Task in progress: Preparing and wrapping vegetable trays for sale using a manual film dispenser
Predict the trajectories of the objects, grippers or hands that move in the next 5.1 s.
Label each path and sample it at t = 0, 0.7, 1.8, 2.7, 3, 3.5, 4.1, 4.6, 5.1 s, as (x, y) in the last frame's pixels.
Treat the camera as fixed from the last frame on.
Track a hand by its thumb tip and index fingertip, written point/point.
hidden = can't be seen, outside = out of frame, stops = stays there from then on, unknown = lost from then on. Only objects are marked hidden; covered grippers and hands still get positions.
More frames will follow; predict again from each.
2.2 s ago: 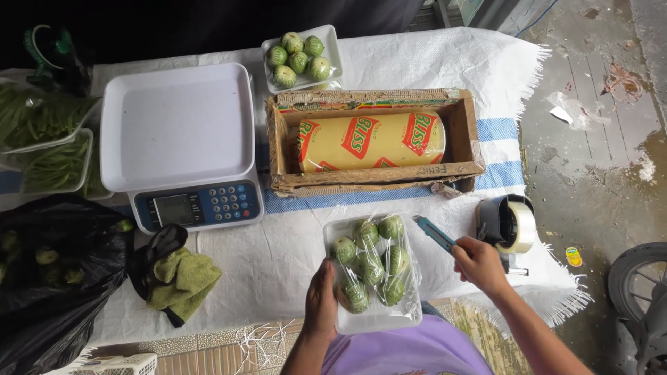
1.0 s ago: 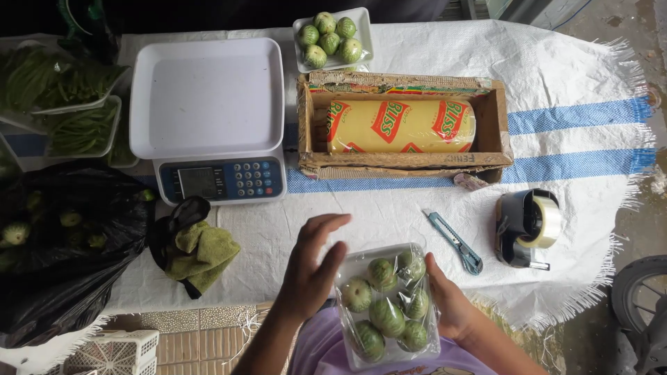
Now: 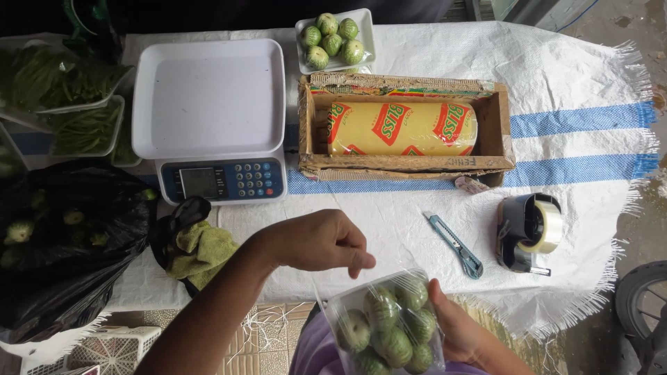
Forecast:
white foam tray of green eggplants: (387, 327) (393, 320) (400, 319) (404, 330) (406, 324) (408, 331) (407, 331) stops
piece of clear cling film: (380, 307) (391, 310) (400, 310) (386, 315) (396, 312) (401, 316) (390, 319) stops
left hand: (371, 265)/(351, 278) (381, 249)/(370, 272) (401, 252)/(388, 278) (346, 296)/(331, 306) (358, 237)/(331, 266) (393, 287)/(396, 299) (378, 258)/(376, 285) (365, 293)/(346, 308) (367, 287)/(355, 311)
right hand: (433, 282)/(377, 296) (442, 253)/(388, 273) (393, 255)/(385, 262) (395, 287)/(409, 302) (422, 319)/(391, 293) (403, 304)/(399, 303) (399, 299)/(414, 301) (389, 297)/(398, 308) (398, 293)/(389, 297)

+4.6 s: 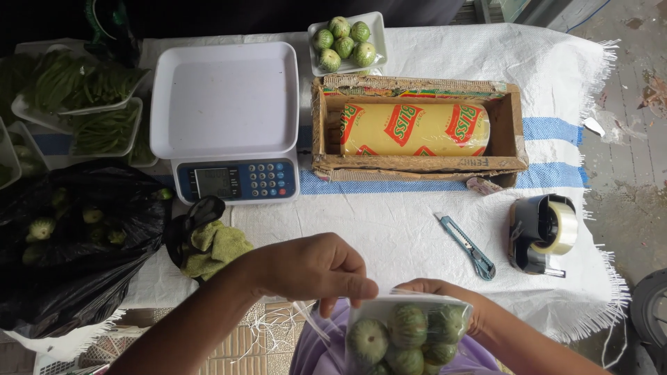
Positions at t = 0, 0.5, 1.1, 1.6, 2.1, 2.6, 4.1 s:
white foam tray of green eggplants: (406, 336) (410, 334) (413, 342) (409, 322) (419, 337) (428, 365) (381, 243)
piece of clear cling film: (394, 327) (396, 324) (401, 324) (395, 313) (393, 329) (370, 331) (428, 290)
left hand: (374, 295)/(354, 309) (376, 289)/(364, 313) (387, 282)/(372, 292) (343, 320)/(348, 315) (370, 301)/(364, 315) (383, 266)/(385, 276) (339, 202)/(348, 205)
right hand: (397, 299)/(406, 311) (406, 296)/(397, 300) (411, 319)/(405, 322) (410, 301)/(414, 299) (409, 315)/(403, 314) (411, 329)/(427, 333) (425, 304)/(427, 310)

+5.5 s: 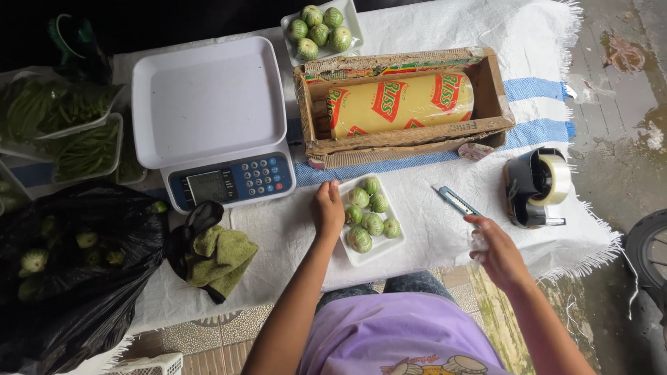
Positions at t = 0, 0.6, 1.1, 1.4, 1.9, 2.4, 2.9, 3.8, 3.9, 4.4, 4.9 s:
white foam tray of green eggplants: (368, 219) (382, 221) (386, 216) (391, 209) stops
piece of clear cling film: (474, 246) (538, 162) (474, 68) stops
round green eggplant: (353, 215) (376, 208) (376, 208) (376, 208) (379, 198) stops
round green eggplant: (359, 197) (387, 186) (387, 186) (387, 186) (387, 186) (387, 186) (393, 183) (390, 175) (390, 178) stops
round green eggplant: (359, 240) (375, 234) stops
left hand: (334, 182)/(338, 187) (353, 190)/(350, 188) (352, 190)/(356, 181) (359, 182)/(359, 176) (389, 206)/(371, 201) (368, 212)/(372, 201) (399, 196)/(392, 179) (386, 185)/(381, 173) (385, 187)/(383, 174) (389, 192)/(384, 175) (386, 198)/(393, 179)
right hand: (483, 222)/(469, 216) (546, 112)/(533, 140) (482, 88)/(473, 86) (483, 109)/(480, 100) (415, 227)/(416, 202) (415, 241)/(423, 211) (408, 226)/(419, 200) (409, 216)/(415, 197) stops

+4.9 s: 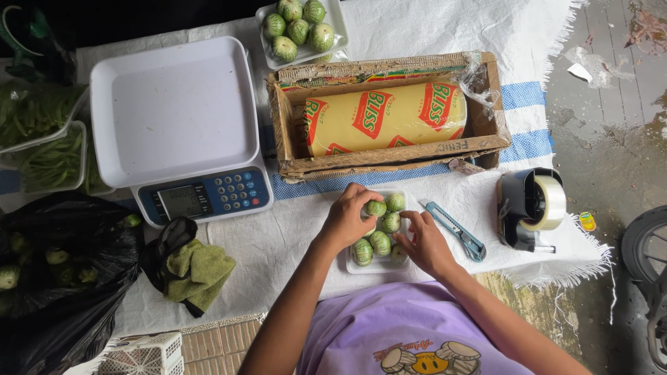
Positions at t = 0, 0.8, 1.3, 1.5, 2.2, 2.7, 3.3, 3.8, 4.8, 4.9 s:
left hand: (373, 220)/(380, 200) (376, 218)/(378, 199) (377, 216)/(373, 198) (366, 227)/(358, 210) (361, 272)/(360, 250) (371, 267)/(354, 247) (368, 269)/(352, 243) (366, 273)/(353, 254) (445, 125)/(447, 124) (451, 121)/(448, 128)
right hand: (396, 237)/(403, 217) (395, 236)/(403, 216) (394, 238)/(404, 213) (405, 260)/(411, 236) (404, 254)/(405, 227) (397, 253)/(403, 226) (406, 263)/(415, 223) (417, 251)/(415, 254) outside outside/(648, 203)

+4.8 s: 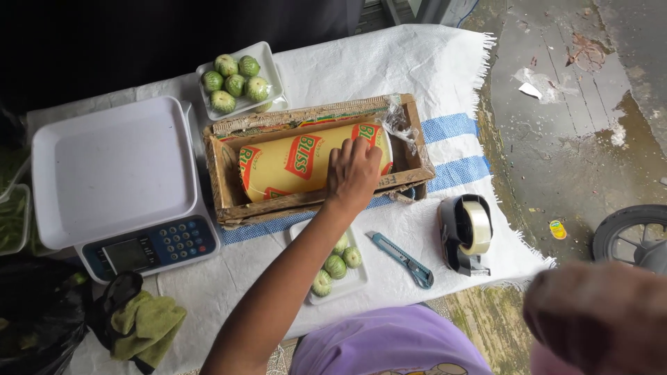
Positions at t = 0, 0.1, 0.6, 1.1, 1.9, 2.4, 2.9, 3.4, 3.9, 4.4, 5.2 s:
yellow Bliss cling film roll: (315, 161) (314, 160) (311, 161) (315, 163) (313, 166) (307, 171) (265, 199) (257, 205) stops
left hand: (372, 161)/(370, 162) (376, 158)/(372, 165) (367, 146)/(361, 144) (306, 189)/(295, 174) (278, 184)/(266, 183) (234, 168)/(227, 173) (128, 206)/(134, 194) (319, 206)/(329, 193) (309, 201)/(321, 194) (308, 206)/(323, 200) (309, 194)/(321, 189)
right hand: (555, 276)/(525, 273) (520, 240)/(495, 239) (365, 162)/(359, 144) (353, 127)/(349, 133) (363, 115)/(356, 117) (370, 124)/(364, 126) (394, 155)/(388, 142) (347, 179)/(350, 175) (363, 275)/(364, 268) (353, 264)/(353, 244) (360, 269)/(356, 247)

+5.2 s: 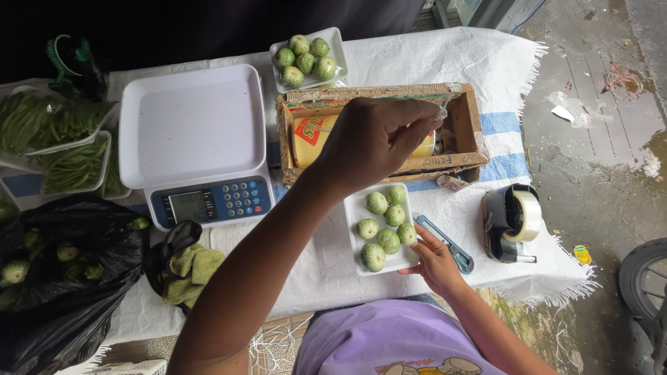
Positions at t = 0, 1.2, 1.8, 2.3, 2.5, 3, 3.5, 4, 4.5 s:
white foam tray of green eggplants: (381, 228) (386, 213) (369, 171) (356, 137) (378, 154) (380, 156) (376, 159) stops
yellow Bliss cling film roll: (363, 135) (365, 133) (327, 132) (366, 127) (367, 137) stops
round green eggplant: (368, 228) hidden hidden hidden (361, 150) (363, 151) (357, 152) stops
round green eggplant: (376, 203) hidden hidden hidden (373, 125) (374, 128) stops
round green eggplant: (373, 256) hidden hidden hidden (362, 176) stops
left hand: (432, 119)/(444, 115) (483, 133)/(477, 137) (544, 101)/(501, 118) (535, 194)/(549, 183) (510, 263)/(515, 276) (426, 333)/(425, 337) (385, 214)/(388, 209) (369, 215)/(383, 198) (332, 277)/(339, 268)
right hand: (411, 242)/(407, 222) (409, 200)/(402, 190) (410, 189)/(402, 173) (416, 177)/(409, 160) (415, 174)/(409, 155) (418, 175)/(413, 153) (411, 177)/(403, 164) (408, 181)/(402, 167) (412, 185)/(406, 172)

